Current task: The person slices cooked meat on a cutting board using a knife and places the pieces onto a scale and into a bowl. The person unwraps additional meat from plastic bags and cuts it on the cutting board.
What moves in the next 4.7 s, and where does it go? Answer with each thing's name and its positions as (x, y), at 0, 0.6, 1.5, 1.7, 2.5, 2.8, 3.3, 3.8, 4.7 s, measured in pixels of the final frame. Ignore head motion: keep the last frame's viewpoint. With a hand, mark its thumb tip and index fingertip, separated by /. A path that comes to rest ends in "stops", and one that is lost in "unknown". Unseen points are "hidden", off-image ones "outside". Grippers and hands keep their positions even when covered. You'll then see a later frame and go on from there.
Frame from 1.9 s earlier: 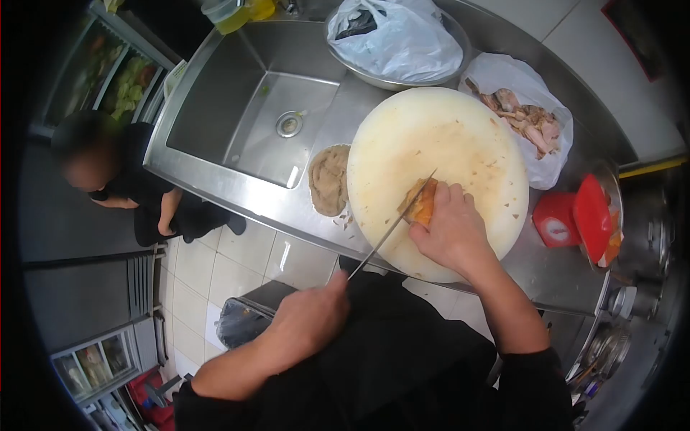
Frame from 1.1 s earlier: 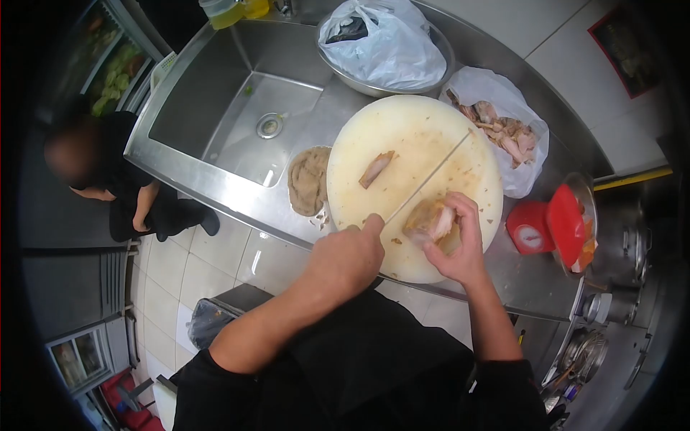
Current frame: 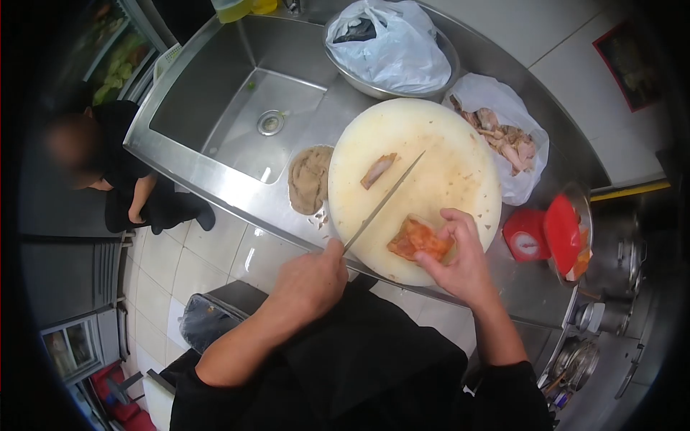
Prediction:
long knife with yellow handle: (377, 208) (415, 211) (378, 237) (389, 216) (417, 171) (414, 165) (405, 163) (418, 172) (323, 198)
small block of cooked pork: (419, 241) (413, 237) (439, 226) (472, 230) (567, 228) (570, 230) (587, 229) hidden hidden
left hand: (340, 264)/(331, 258) (364, 270)/(357, 263) (327, 280)/(322, 274) (341, 245)/(332, 238) (378, 204)/(392, 161) (371, 199)/(389, 159) (365, 201)/(375, 159) (378, 211)/(365, 199) (296, 251)/(289, 256)
right hand: (422, 253)/(443, 226) (407, 245)/(418, 217) (429, 234)/(443, 209) (495, 225)/(478, 205) (561, 231)/(578, 224) (559, 237)/(580, 222) (595, 229)/(592, 223) (598, 216)/(600, 227) (400, 185)/(396, 173)

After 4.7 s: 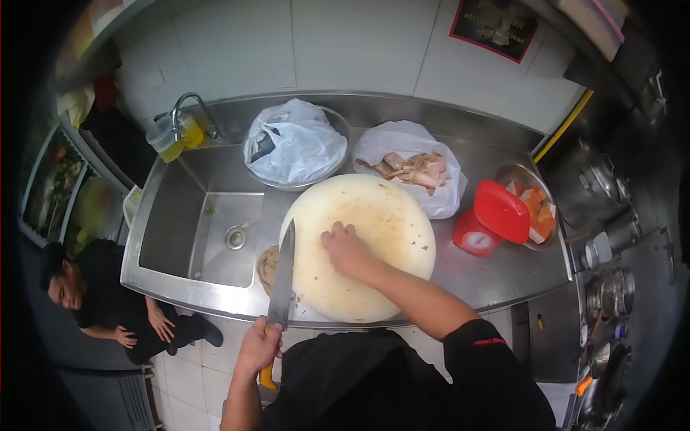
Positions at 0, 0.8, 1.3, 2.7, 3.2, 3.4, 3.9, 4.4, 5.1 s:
long knife with yellow handle: (282, 282) (356, 187) (348, 178) (407, 178) (397, 158) (387, 165) (380, 181) (390, 176) (371, 171)
left hand: (278, 326)/(276, 332) (329, 219)/(322, 211) (322, 204)/(315, 198) (373, 193)/(376, 190) (367, 166)/(368, 168) (362, 173)/(362, 175) (356, 191)/(357, 190) (370, 192)/(368, 197) (360, 178)/(359, 182)
right hand: (334, 251)/(329, 244) (421, 165)/(422, 149) (409, 187)/(410, 188) (436, 210)/(427, 181) (437, 200)/(432, 177) (435, 192)/(433, 170) (438, 189)/(450, 187) (426, 174)/(451, 175) (435, 175)/(439, 181)

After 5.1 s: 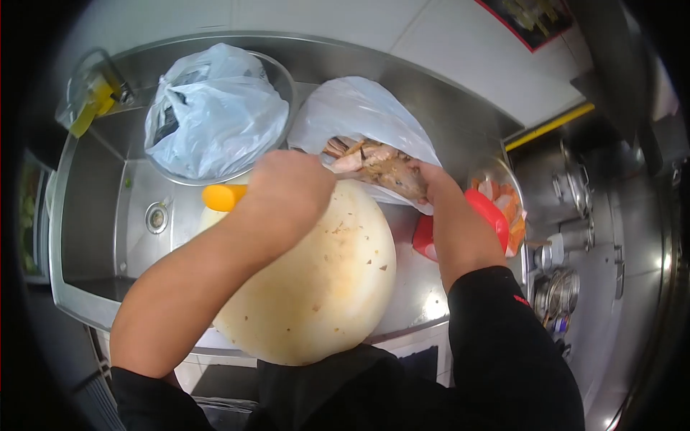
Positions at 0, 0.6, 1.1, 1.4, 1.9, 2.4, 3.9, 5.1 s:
long knife with yellow handle: (323, 176) (308, 150) (414, 96) (454, 102) (464, 198) (188, 375) (214, 307) (208, 356)
large slab of cooked pork: (395, 177) (381, 172) (357, 148) (332, 135) (311, 136) (254, 200) (291, 225) (319, 197)
clear plastic wrap: (395, 177) (389, 174) (381, 153) (373, 143) (362, 151) (317, 231) (313, 266) (314, 231)
left hand: (304, 189)/(302, 190) (266, 149)/(268, 144) (335, 26)/(351, 30) (394, 37)/(423, 28) (481, 403)/(503, 273) unknown
right hand: (404, 163)/(406, 169) (411, 174)/(405, 170) (399, 170)/(384, 162) (387, 159)/(372, 151) (375, 175)/(358, 163) (355, 260)/(342, 215) (360, 281)/(375, 239) (309, 88)/(326, 116)

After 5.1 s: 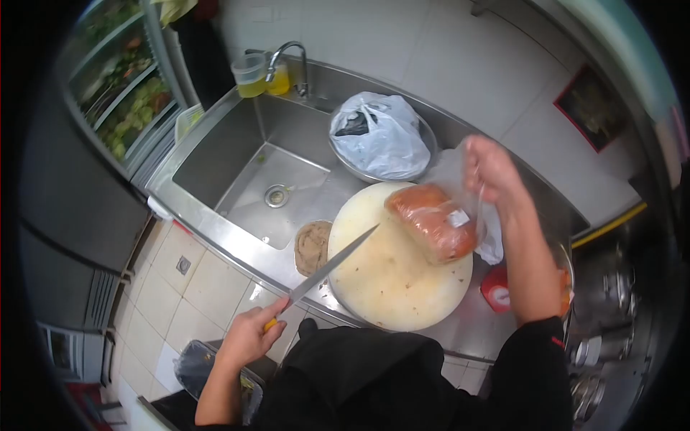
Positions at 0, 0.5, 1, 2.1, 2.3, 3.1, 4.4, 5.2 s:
long knife with yellow handle: (323, 270) (374, 305) hidden (259, 269) (270, 266) hidden (341, 211) (307, 206)
large slab of cooked pork: (431, 222) (439, 256) hidden (398, 212) (403, 205) (403, 247) (403, 247) (427, 247)
clear plastic wrap: (451, 205) (464, 189) hidden (401, 194) (423, 181) hidden hidden hidden
left hand: (285, 328)/(287, 301) (309, 328)/(326, 308) unknown
right hand: (469, 139)/(474, 151) (516, 26)/(515, 35) unknown

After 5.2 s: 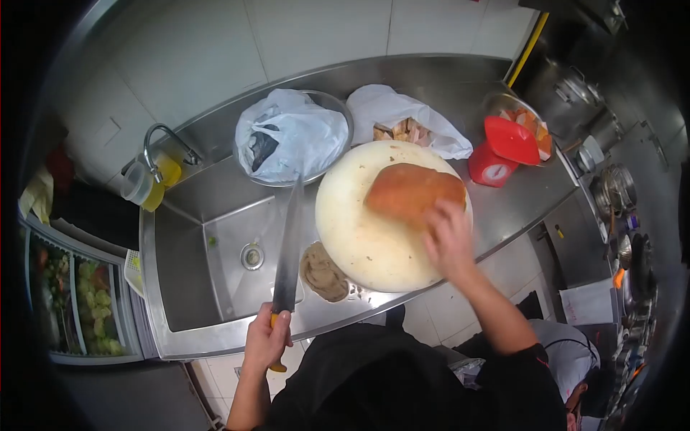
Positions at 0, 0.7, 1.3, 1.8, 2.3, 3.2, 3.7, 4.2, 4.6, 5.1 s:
long knife with yellow handle: (289, 253) (415, 198) (415, 196) (399, 218) (398, 217) (395, 230) (380, 243) (388, 177) (414, 196) (408, 220)
large slab of cooked pork: (415, 195) (404, 220) (394, 224) (393, 222) (398, 226) (398, 226) (413, 241) (397, 224) (404, 232) (399, 230)
half slab of orange-skinned pork: hidden hidden hidden hidden hidden hidden (378, 208) (372, 161) stops
left hand: (287, 313)/(286, 314) (388, 245)/(376, 243) (387, 243)/(377, 239) (367, 257)/(360, 250) (365, 255)/(363, 249) (362, 263)/(360, 258) (334, 285)/(327, 279) (364, 210)/(353, 210) (392, 246)/(383, 243) (386, 272)/(376, 267)
right hand: (428, 233)/(430, 209) (427, 237)/(442, 199) (416, 243)/(429, 208) (416, 242)/(426, 208) (389, 174)/(397, 160) (389, 183)/(389, 154) (423, 240)/(419, 198) (409, 256)/(426, 204) (425, 258)/(438, 215) (413, 256)/(429, 215)

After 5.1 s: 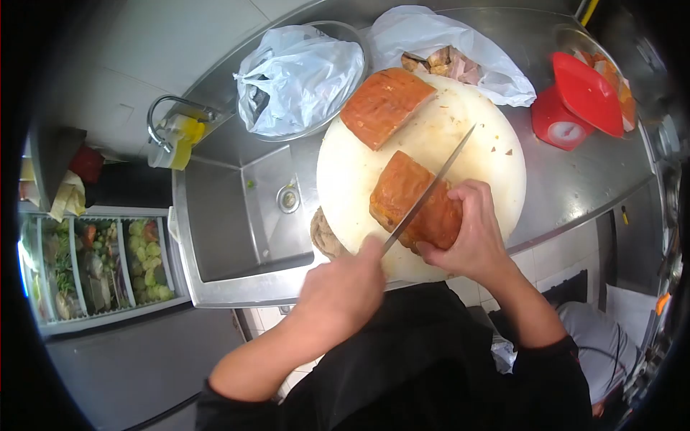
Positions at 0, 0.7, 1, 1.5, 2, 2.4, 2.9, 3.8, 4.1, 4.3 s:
long knife with yellow handle: (420, 198) (432, 184) (404, 225) (333, 219) (370, 194) (370, 199) (369, 207) (337, 190) (352, 227) (364, 235)
large slab of cooked pork: (416, 203) (410, 204) (409, 202) (393, 199) (396, 220) (397, 218) (399, 215) (393, 201) (399, 217) (400, 223)
chunk of orange-skinned pork: hidden hidden (433, 221) (488, 172) stops
left hand: (373, 270)/(363, 261) (392, 249)/(385, 239) (358, 295)/(355, 283) (316, 272)/(308, 267) (337, 263)/(331, 255) (337, 264)/(333, 254) (338, 262)/(339, 251) (312, 261)/(308, 253) (333, 295)/(323, 289) (337, 305)/(331, 298)
right hand: (427, 243)/(455, 192) (426, 242)/(444, 193) (426, 245)/(444, 195) (394, 206)/(402, 174) (392, 214)/(396, 187) (395, 214)/(396, 185) (395, 213)/(399, 186) (402, 229)/(397, 189) (395, 241)/(399, 201) (397, 238)/(394, 208)

